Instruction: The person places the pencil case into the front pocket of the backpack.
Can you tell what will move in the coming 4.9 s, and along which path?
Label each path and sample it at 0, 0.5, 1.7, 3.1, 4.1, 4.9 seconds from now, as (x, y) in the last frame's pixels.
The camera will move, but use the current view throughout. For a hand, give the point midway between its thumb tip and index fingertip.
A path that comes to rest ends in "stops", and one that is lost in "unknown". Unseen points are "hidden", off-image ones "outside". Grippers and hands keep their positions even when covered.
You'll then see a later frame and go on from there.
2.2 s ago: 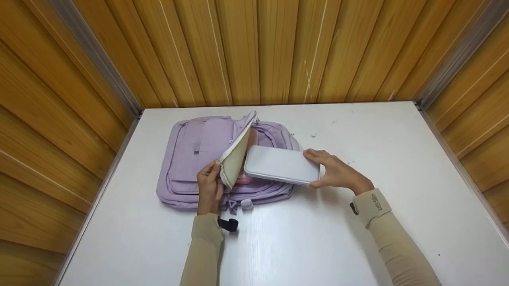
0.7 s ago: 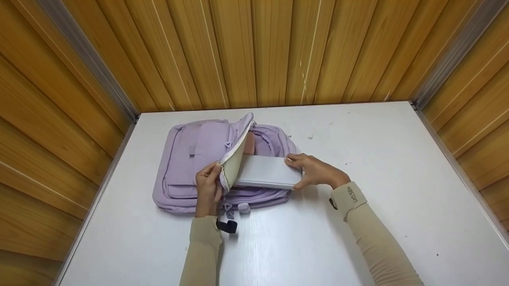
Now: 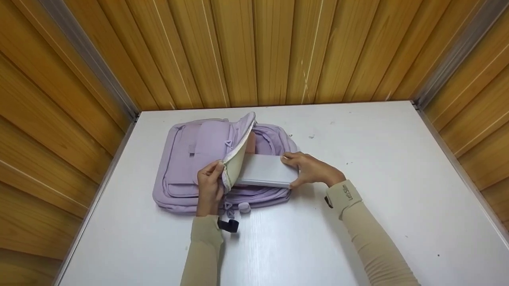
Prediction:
right hand: (290, 176) (287, 175) (288, 171) (283, 171) (275, 171) (266, 172)

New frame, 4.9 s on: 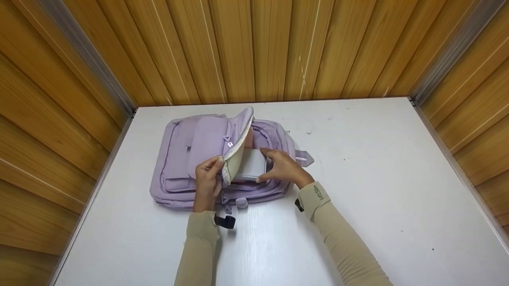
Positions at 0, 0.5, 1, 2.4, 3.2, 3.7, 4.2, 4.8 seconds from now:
right hand: (263, 167) (260, 167) (262, 166) (260, 165) (252, 165) (250, 165) (250, 166) (256, 166)

